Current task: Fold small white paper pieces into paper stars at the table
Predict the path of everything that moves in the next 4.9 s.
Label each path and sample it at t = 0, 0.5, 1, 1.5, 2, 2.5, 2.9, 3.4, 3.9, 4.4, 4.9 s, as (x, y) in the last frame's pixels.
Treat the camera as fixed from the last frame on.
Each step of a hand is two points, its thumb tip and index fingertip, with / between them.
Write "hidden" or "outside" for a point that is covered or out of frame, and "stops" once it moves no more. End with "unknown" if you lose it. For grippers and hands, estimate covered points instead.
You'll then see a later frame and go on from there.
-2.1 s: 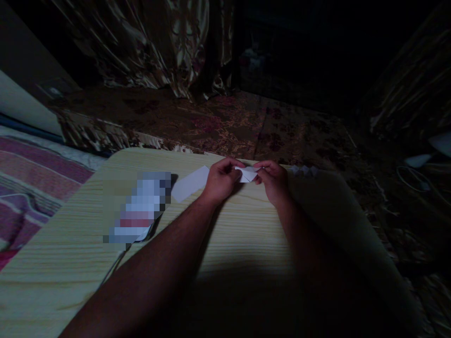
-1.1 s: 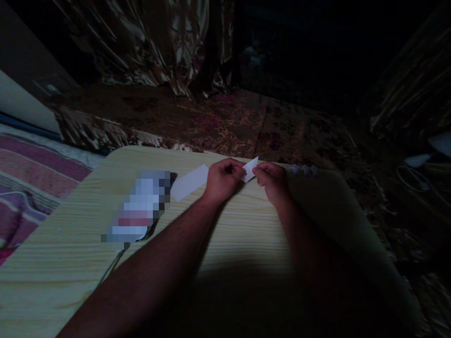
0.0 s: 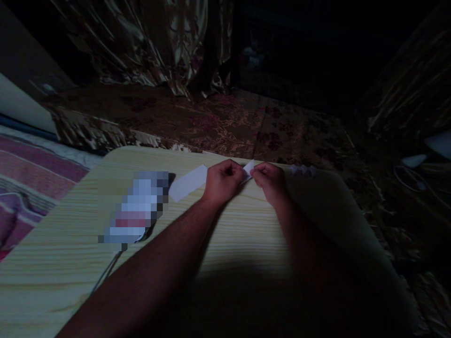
right hand: (251, 171)/(253, 174) (250, 172)/(252, 174) (250, 171)/(251, 174) (248, 173)/(252, 176) (247, 174)/(248, 175) (245, 175)/(246, 177) (245, 174)/(248, 179) (248, 172)/(255, 163) (247, 172)/(246, 171) stops

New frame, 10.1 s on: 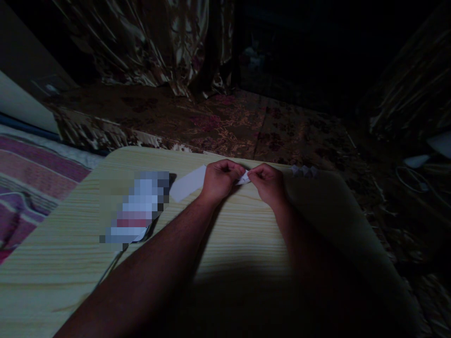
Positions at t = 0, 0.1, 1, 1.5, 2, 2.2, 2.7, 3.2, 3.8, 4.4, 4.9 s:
left hand: (245, 169)/(243, 170) (245, 169)/(243, 171) (248, 172)/(242, 176) (253, 178)/(247, 173) (250, 177)/(246, 177) (252, 180)/(247, 178) (250, 175)/(244, 180) stops

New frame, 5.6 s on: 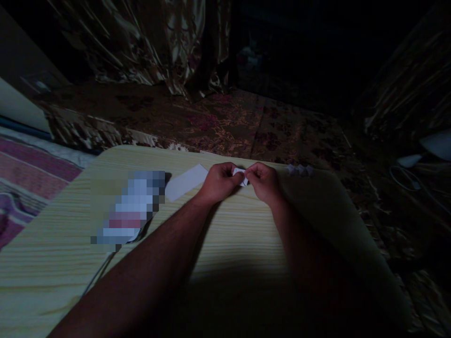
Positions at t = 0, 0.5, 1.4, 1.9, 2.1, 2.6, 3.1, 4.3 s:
left hand: (243, 175)/(240, 179) (244, 176)/(241, 180) (245, 177)/(242, 181) (245, 174)/(239, 179) (246, 174)/(239, 178) (242, 170)/(235, 174) (242, 169)/(234, 173) (238, 166)/(232, 169)

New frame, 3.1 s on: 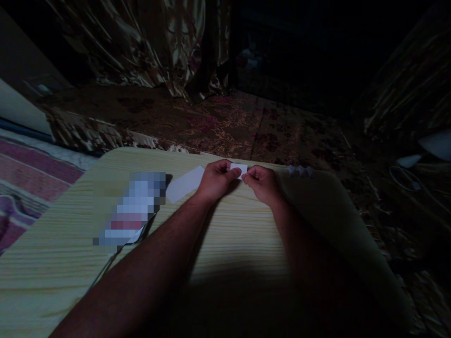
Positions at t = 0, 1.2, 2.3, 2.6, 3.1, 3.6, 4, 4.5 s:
small folded white paper piece: (240, 170) (237, 169) (235, 174) (237, 177) (238, 180) (241, 179) stops
left hand: (242, 171)/(234, 174) (238, 167)/(233, 171) (236, 168)/(234, 164) (239, 170)/(238, 167) (241, 172)/(241, 168) (243, 178)/(243, 169) stops

